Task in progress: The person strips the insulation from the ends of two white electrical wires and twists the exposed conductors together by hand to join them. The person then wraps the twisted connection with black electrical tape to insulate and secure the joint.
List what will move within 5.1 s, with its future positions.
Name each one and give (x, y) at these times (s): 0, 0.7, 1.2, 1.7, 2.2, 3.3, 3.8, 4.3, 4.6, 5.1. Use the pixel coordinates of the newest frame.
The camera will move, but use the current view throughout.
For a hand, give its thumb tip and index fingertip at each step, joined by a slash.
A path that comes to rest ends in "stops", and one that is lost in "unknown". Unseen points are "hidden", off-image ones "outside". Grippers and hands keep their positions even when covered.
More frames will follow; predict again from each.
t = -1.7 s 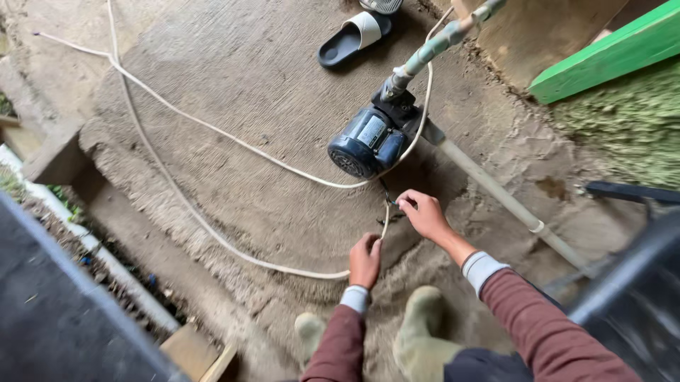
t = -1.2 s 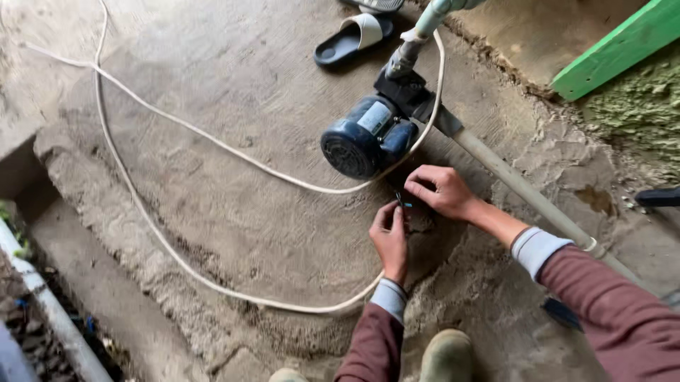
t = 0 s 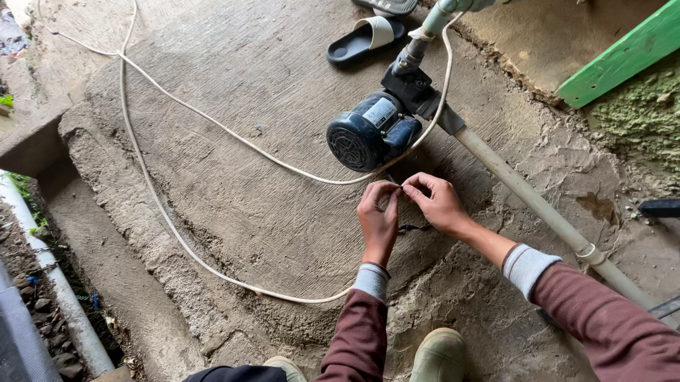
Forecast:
white electrical cable: (258, 290) (255, 290) (255, 290) (257, 290) (256, 283) (257, 276) (262, 272) (264, 271) (271, 263) (281, 247)
left hand: (398, 191)/(397, 187) (393, 189)/(392, 187) (391, 184)/(391, 185) (396, 192)/(395, 188) (398, 198)/(398, 192) (398, 196)/(399, 189) (394, 193)/(399, 190) (399, 193)/(398, 191) (397, 189)/(400, 187) (395, 174)/(395, 174)
right hand: (405, 187)/(402, 189) (402, 192)/(405, 193) (403, 191)/(405, 191) (404, 196)/(408, 189) (407, 196)/(406, 195) (410, 192)/(417, 188) (403, 199)/(405, 196) (410, 198)/(411, 193) (408, 195)/(406, 194) (408, 184)/(408, 183)

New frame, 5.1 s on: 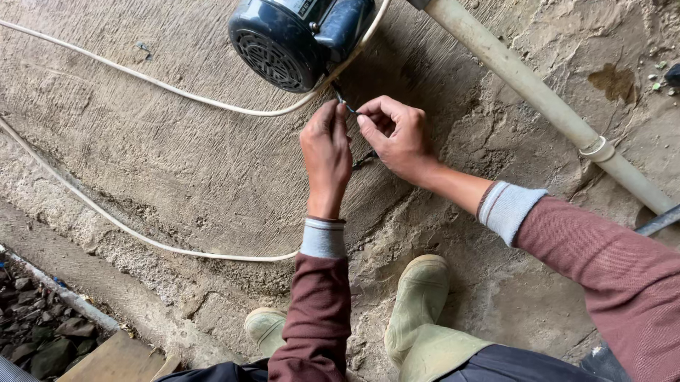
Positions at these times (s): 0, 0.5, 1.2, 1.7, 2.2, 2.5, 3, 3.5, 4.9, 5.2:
white electrical cable: (210, 256) (216, 252) (202, 238) (205, 204) (203, 199) (205, 196) (202, 201) (198, 207) (203, 240) (204, 240)
left hand: (340, 105)/(342, 101) (337, 101)/(348, 111) (336, 92)/(345, 100) (328, 96)/(344, 109) (324, 98)/(342, 112) (326, 96)/(341, 113) (330, 95)/(346, 117) (331, 97)/(349, 116) (366, 129)/(362, 117) (368, 128)/(361, 115)
right hand: (360, 117)/(361, 114) (359, 112)/(356, 112) (348, 89)/(350, 83) (344, 86)/(344, 86) (341, 90)/(343, 90) (342, 94)/(345, 94) (344, 91)/(345, 95) (348, 94)/(348, 98) (370, 118)/(372, 118) (368, 118)/(373, 117)

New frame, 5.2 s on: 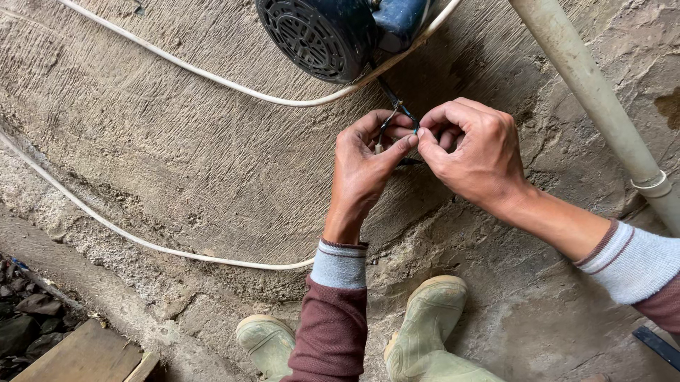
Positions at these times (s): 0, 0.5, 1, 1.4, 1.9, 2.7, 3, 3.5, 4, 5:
left hand: (414, 139)/(407, 120) (415, 140)/(407, 119) (408, 137)/(409, 121) (417, 128)/(412, 114) stops
right hand: (421, 130)/(427, 128) (422, 130)/(429, 132) (423, 128)/(419, 131) (430, 122)/(426, 125) (427, 117)/(428, 113) (423, 120)/(428, 113) (419, 122)/(429, 118) (424, 120)/(432, 118) (431, 110)/(432, 108) (424, 114)/(427, 115)

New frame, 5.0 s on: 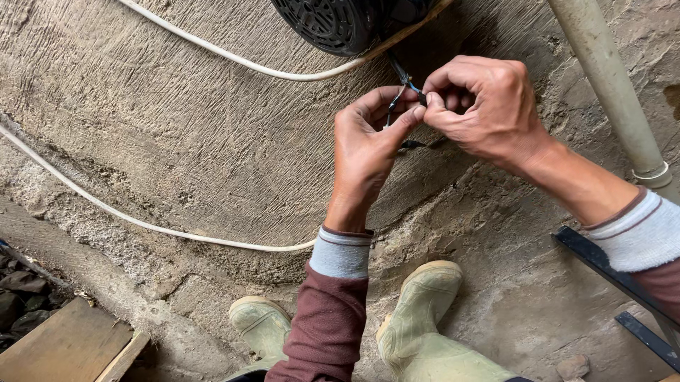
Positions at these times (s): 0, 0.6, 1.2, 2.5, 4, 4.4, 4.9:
white electrical cable: (206, 239) (208, 238) (204, 243) (208, 242) (201, 251) (176, 253) (183, 255)
left hand: (422, 109)/(416, 92) (415, 111)/(413, 87) (422, 116)/(394, 71) (407, 99)/(397, 101) (402, 98)/(397, 107) (409, 99)/(397, 96) (406, 94)/(406, 101)
right hand: (429, 93)/(431, 94) (420, 102)/(420, 93) (418, 98)/(423, 95) (412, 94)/(402, 106) (414, 101)/(409, 105) (418, 96)/(412, 99) (430, 77)/(417, 86)

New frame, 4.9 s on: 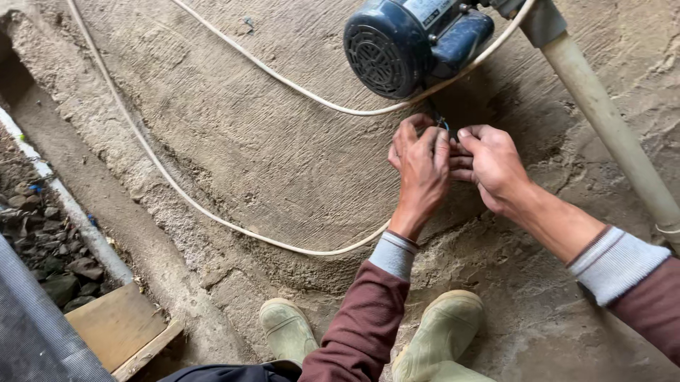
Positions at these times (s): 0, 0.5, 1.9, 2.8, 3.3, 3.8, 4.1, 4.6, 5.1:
white electrical cable: (250, 233) (257, 233) (257, 256) (250, 229) (255, 230) (262, 235) (262, 229) (269, 227) (270, 225)
short black pump lead wire: (439, 118) (437, 120) (425, 126) (448, 110) stops
left hand: (441, 135)/(442, 143) (462, 142)/(445, 152) (439, 152)/(438, 152) (443, 144)/(447, 133) (451, 136)/(455, 121) (452, 110)/(453, 100) (431, 125)/(441, 125) (452, 155)/(445, 157) (440, 160)/(456, 144)
right hand: (462, 127)/(452, 134) (456, 133)/(457, 132) (456, 144)/(457, 141) (467, 121)/(467, 117) (468, 121)/(465, 118) (462, 128)/(460, 120) (461, 124)/(462, 113) (461, 130)/(456, 120) (464, 130)/(469, 113)

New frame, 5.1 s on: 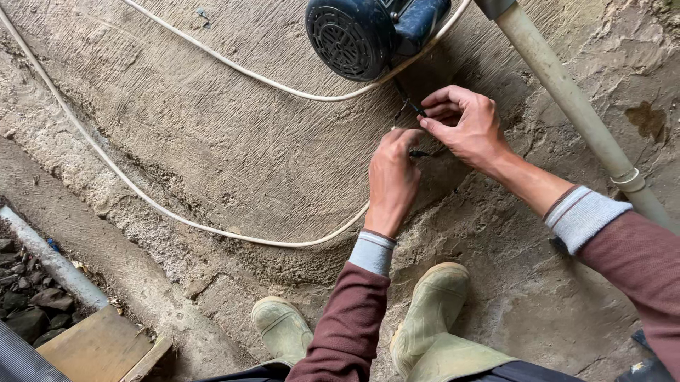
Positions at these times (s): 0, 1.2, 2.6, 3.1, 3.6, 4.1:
short black pump lead wire: (405, 98) (407, 95) (398, 93) (402, 91) (399, 89) (395, 84)
left hand: (403, 152)/(417, 135) (405, 117)/(408, 113) (396, 112)/(409, 113) (410, 130)/(415, 125) (406, 101)/(412, 101) (398, 96)/(406, 99)
right hand: (423, 121)/(426, 104) (422, 122)/(430, 114) (430, 112)/(429, 116) (414, 112)/(413, 113) (413, 108)/(412, 116) (410, 149)/(412, 160)

